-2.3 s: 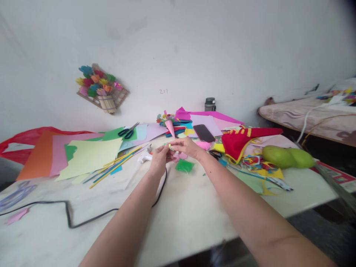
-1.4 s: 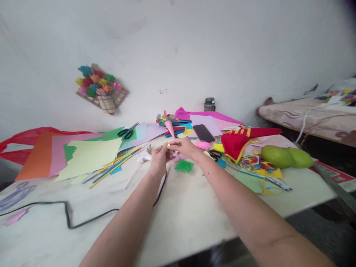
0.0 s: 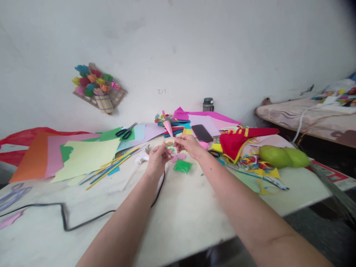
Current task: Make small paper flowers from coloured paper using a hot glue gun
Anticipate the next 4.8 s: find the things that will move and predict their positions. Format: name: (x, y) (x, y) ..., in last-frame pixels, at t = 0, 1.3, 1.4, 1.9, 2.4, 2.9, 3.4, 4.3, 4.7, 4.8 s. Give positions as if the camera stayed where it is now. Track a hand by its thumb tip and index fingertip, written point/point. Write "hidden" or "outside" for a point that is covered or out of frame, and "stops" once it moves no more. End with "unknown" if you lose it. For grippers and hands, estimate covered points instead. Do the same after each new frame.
right hand: (174, 139)/(175, 142) (166, 143)/(164, 144) (167, 144)/(165, 146) (169, 148)/(168, 151) (170, 148)/(170, 153) (168, 144)/(166, 145) (186, 126)/(186, 129) (194, 128)/(194, 132) (170, 140)/(167, 144) (173, 138)/(170, 143)

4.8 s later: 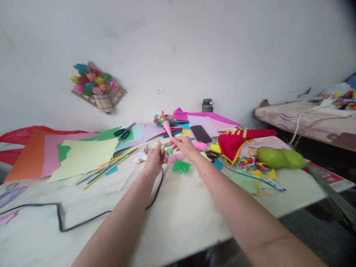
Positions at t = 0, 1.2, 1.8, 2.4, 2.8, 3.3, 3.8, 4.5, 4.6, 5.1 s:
small green paper flower: (162, 146) (165, 147) (166, 146) (165, 146) (163, 145) (163, 148) (170, 151) stops
left hand: (162, 141)/(163, 153) (164, 145)/(167, 145) (166, 147)/(167, 145) (164, 144)/(165, 148) (164, 143)/(167, 150) (167, 146)/(166, 153) (173, 159)/(167, 159) (170, 159)/(168, 157) (172, 159)/(168, 158) (174, 160)/(169, 158)
right hand: (172, 138)/(169, 143) (175, 138)/(176, 145) (175, 138)/(176, 145) (174, 139)/(172, 143) (163, 144)/(162, 153) (172, 137)/(172, 143) (173, 137)/(173, 145) (174, 141)/(176, 140) (175, 139)/(176, 138) (180, 134)/(180, 136)

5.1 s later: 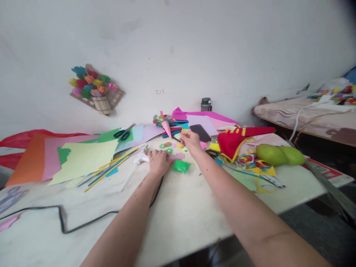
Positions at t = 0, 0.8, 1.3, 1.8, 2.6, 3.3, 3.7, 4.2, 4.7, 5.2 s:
small pink paper flower: (172, 156) (168, 153) (167, 149) stops
left hand: (173, 160)/(169, 158) (170, 154)/(167, 151) (168, 147)/(164, 147) (167, 147)/(165, 148) (165, 147)/(164, 148) (166, 148)/(164, 148) (166, 147)/(164, 146) (166, 148)/(165, 145) (166, 148)/(164, 147) (166, 149)/(165, 148)
right hand: (179, 134)/(179, 136) (175, 139)/(175, 138) (177, 134)/(176, 141) (175, 137)/(175, 144) (173, 146)/(171, 143) (173, 139)/(174, 145) (172, 141)/(173, 146) (172, 139)/(173, 145) (172, 140)/(173, 144) (174, 142)/(171, 140)

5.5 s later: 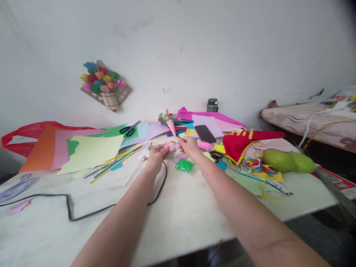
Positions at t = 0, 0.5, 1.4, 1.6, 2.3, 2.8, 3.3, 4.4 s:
white hot glue gun: (145, 155) (145, 155) (145, 155) (145, 155) (145, 155) (145, 155) (145, 155) (159, 139)
small pink paper flower: (170, 146) (170, 146) (171, 147) (171, 147) (165, 143) (165, 142) (147, 135) (141, 144)
left hand: (171, 147)/(169, 146) (171, 147)/(169, 145) (170, 147)/(170, 147) (170, 147)/(171, 147) (166, 144)/(164, 145) (164, 143)/(162, 144) (146, 136)/(144, 137) (141, 145)/(140, 147)
right hand: (176, 139)/(178, 145) (178, 141)/(175, 141) (172, 145)/(171, 142) (171, 145)/(171, 145) (184, 151)/(183, 152) (183, 150)/(185, 153) (167, 152)/(168, 153) (163, 145)/(167, 143)

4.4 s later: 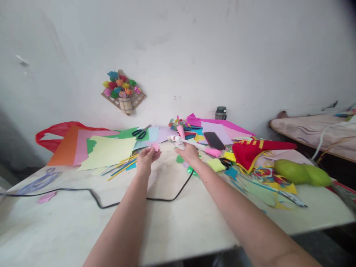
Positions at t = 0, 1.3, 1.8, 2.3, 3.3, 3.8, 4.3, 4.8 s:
white hot glue gun: (179, 142) (182, 150) stops
small pink paper flower: (156, 147) (165, 154) stops
left hand: (156, 147)/(154, 149) (166, 155)/(165, 156) stops
right hand: (176, 149)/(179, 147) (177, 157)/(181, 158) stops

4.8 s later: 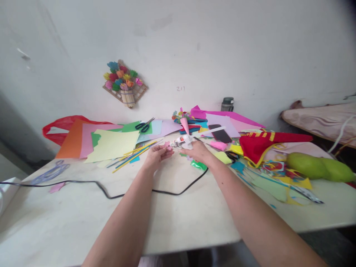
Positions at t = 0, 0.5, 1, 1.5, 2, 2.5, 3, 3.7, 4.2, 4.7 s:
white hot glue gun: (185, 141) (184, 141) (185, 139) (187, 138) (163, 154) (159, 155) (155, 155) stops
small pink paper flower: (169, 147) (169, 147) (169, 147) (161, 141) (156, 133) (173, 141) (178, 143) (181, 145) stops
left hand: (168, 147)/(169, 149) (168, 147)/(170, 149) (169, 147)/(170, 149) (162, 143)/(161, 145) (154, 137)/(154, 137) (174, 143)/(173, 144) (178, 145)/(176, 147) (181, 147)/(180, 148) stops
right hand: (181, 150)/(184, 150) (180, 150)/(183, 149) (181, 149)/(185, 149) (181, 145)/(185, 147) (166, 157)/(164, 155) (196, 148)/(196, 149) (196, 152)/(197, 153) (184, 142)/(183, 143) (183, 144)/(181, 143) (183, 143)/(180, 143)

